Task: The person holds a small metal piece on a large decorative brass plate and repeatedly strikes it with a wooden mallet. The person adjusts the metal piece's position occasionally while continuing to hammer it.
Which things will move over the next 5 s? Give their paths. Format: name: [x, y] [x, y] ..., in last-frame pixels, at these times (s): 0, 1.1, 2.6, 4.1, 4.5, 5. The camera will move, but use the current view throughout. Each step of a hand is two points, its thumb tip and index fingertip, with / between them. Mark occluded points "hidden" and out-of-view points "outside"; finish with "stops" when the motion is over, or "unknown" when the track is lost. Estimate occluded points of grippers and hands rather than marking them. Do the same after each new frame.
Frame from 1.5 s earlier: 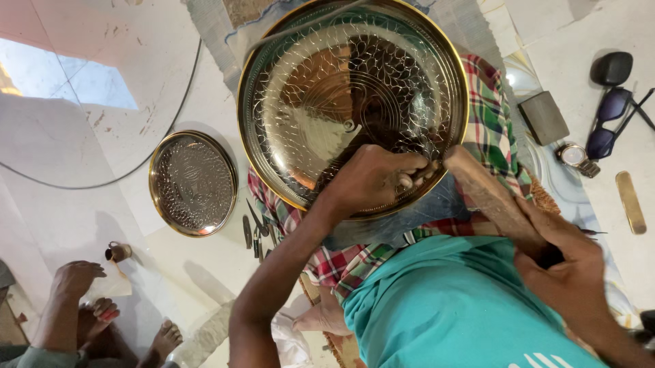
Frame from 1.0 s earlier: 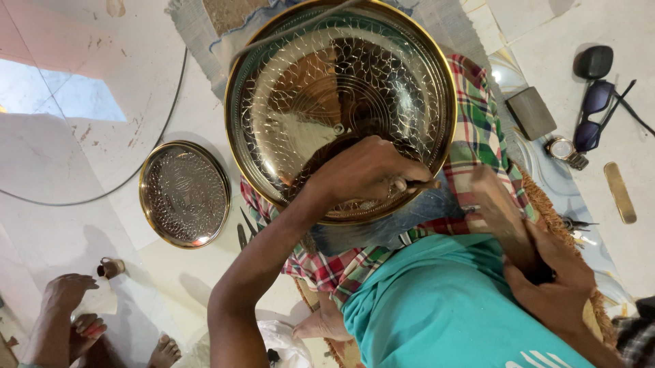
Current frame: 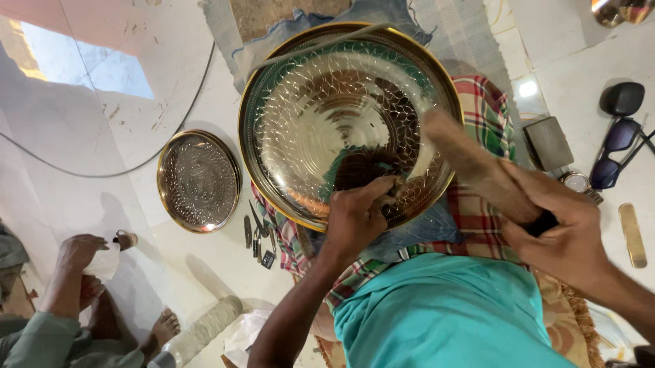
wooden mallet stick: [501, 186] [441, 154] [507, 255] [475, 161] [467, 165] [446, 154]
small metal engraving chisel: [394, 190] [379, 196] [414, 191] [385, 189] [376, 189] [379, 186]
left hand: [372, 203]/[394, 173] [366, 191]/[374, 185] [388, 192]/[428, 179] [374, 196]/[386, 180] [371, 186]/[375, 179] [370, 187]/[379, 177]
right hand: [511, 223]/[511, 161] [458, 187]/[422, 119] [494, 276]/[515, 228] [494, 190]/[462, 123] [504, 200]/[456, 145] [484, 178]/[429, 140]

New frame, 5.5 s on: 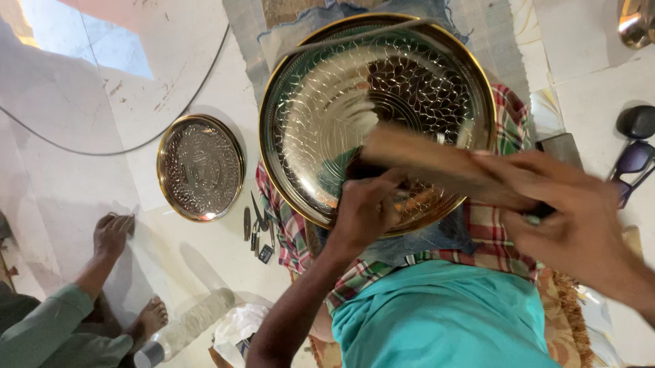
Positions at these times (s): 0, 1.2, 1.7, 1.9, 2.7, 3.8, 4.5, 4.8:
wooden mallet stick: [481, 179] [513, 240] [495, 180] [494, 179] [464, 171] [525, 236] [451, 151] [464, 165]
small metal engraving chisel: [397, 189] [422, 191] [387, 187] [384, 187] [376, 188] [409, 187] [378, 181] [380, 180]
left hand: [392, 192]/[403, 188] [409, 197]/[434, 178] [373, 196]/[389, 177] [374, 193]/[385, 184] [369, 187]/[377, 184] [381, 189]/[419, 173] [373, 190]/[381, 186] [374, 196]/[380, 182]
right hand: [513, 215]/[483, 155] [524, 259]/[530, 214] [525, 216]/[492, 151] [511, 206]/[467, 150] [483, 211]/[449, 138] [509, 253]/[538, 207] [486, 198]/[433, 133] [483, 200]/[411, 149]

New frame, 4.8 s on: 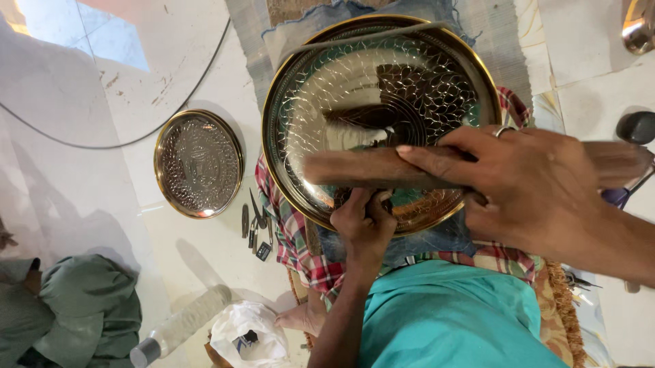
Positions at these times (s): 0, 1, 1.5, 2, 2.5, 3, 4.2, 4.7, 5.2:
wooden mallet stick: [466, 167] [485, 175] [508, 177] [490, 142] [481, 156] [473, 149] [515, 231] [584, 227] [524, 168]
small metal engraving chisel: [380, 180] [387, 177] [406, 173] [389, 162] [397, 166] [390, 181] [435, 188] [444, 190] [404, 181]
left hand: [374, 195]/[381, 182] [372, 186]/[388, 168] [382, 184]/[403, 160] [380, 174]/[391, 153] [384, 188]/[394, 154] [385, 186]/[391, 173] [398, 190]/[441, 178] [405, 192]/[454, 184] [398, 193]/[407, 165]
right hand: [483, 202]/[412, 150] [496, 216]/[480, 152] [510, 203]/[521, 139] [484, 187]/[488, 119] [498, 193]/[480, 135] [516, 171]/[456, 130] [506, 258]/[522, 203] [532, 253]/[556, 231] [568, 203]/[529, 144]

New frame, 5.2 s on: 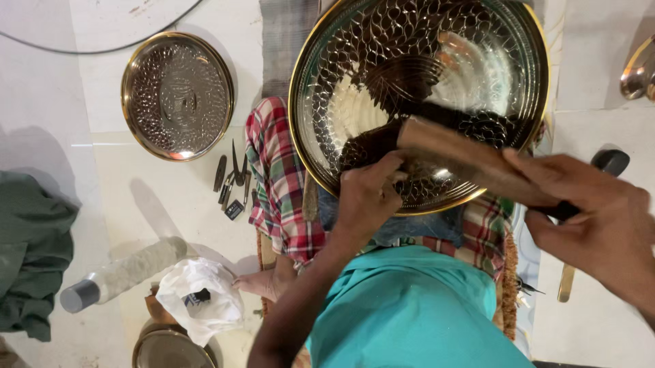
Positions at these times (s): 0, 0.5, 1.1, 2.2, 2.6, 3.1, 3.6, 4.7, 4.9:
wooden mallet stick: [512, 179] [497, 145] [497, 135] [532, 187] [514, 250] [528, 238] [475, 174] [476, 173] [465, 174]
small metal engraving chisel: [399, 168] [392, 173] [398, 168] [424, 147] [442, 172] [435, 178] hidden hidden hidden
left hand: [389, 178]/[406, 152] [389, 183]/[391, 157] [399, 177]/[396, 158] [409, 165]/[431, 136] [409, 173]/[457, 165] [405, 176]/[449, 174] [363, 182]/[369, 162] [355, 187]/[360, 167] [358, 178]/[369, 172]
right hand: [540, 219]/[524, 158] [535, 184]/[482, 120] [531, 169]/[482, 101] [498, 232]/[520, 180] [488, 274]/[528, 238] [505, 247]/[547, 208] [493, 210]/[450, 145] [474, 207]/[414, 148] [465, 222]/[448, 145]

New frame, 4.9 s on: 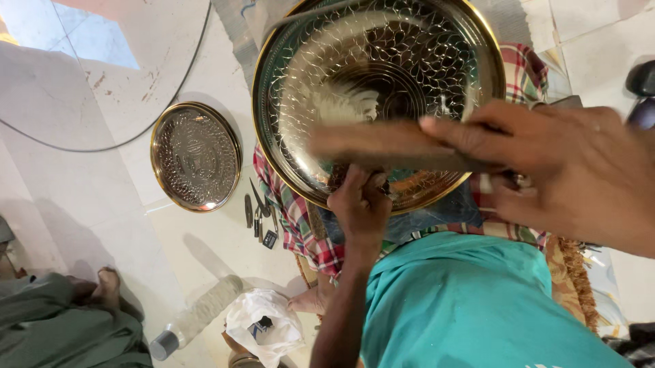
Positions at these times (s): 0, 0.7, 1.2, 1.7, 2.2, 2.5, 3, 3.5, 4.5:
wooden mallet stick: [466, 146] [509, 163] [450, 140] [451, 138] [485, 117] [426, 133] [484, 133] [553, 184] [553, 174]
small metal engraving chisel: hidden [393, 163] [378, 173] [372, 168] hidden hidden hidden [272, 184] [266, 219]
left hand: [369, 178]/[378, 170] [368, 175]/[391, 149] [373, 184]/[379, 169] [367, 175]/[367, 161] [375, 187]/[368, 164] [375, 188]/[373, 167] [379, 182]/[385, 170] [288, 180]/[271, 175] [278, 216]/[270, 210]
right hand: [484, 195]/[437, 123] [523, 205]/[526, 135] [484, 176]/[431, 115] [477, 171]/[415, 113] [473, 160]/[381, 131] [452, 162]/[365, 113] [502, 173]/[424, 117] [529, 203]/[527, 185] [518, 191]/[522, 175]

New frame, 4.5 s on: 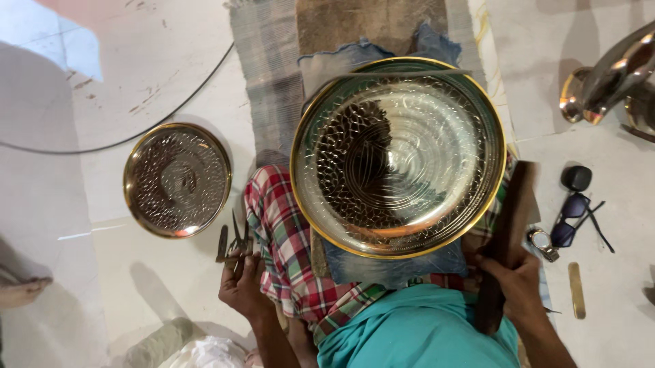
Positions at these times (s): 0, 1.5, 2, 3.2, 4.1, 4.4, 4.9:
wooden mallet stick: [507, 245] [516, 262] [495, 253] [503, 238] [537, 194] [501, 166] [509, 237]
small metal engraving chisel: [233, 257] [408, 131] [406, 137] [433, 171] [401, 170] [397, 171] [431, 179]
left hand: [247, 255]/[240, 248] [413, 146]/[424, 125] [400, 152]/[420, 131] [404, 175]/[441, 160] [391, 178]/[405, 157] [386, 182]/[396, 159] [395, 184]/[437, 170]
right hand: [478, 257]/[481, 243] [469, 286]/[480, 268] [468, 281]/[480, 271] [499, 271]/[523, 225] [535, 232]/[553, 171] [552, 203]/[508, 142] [506, 274]/[523, 220]

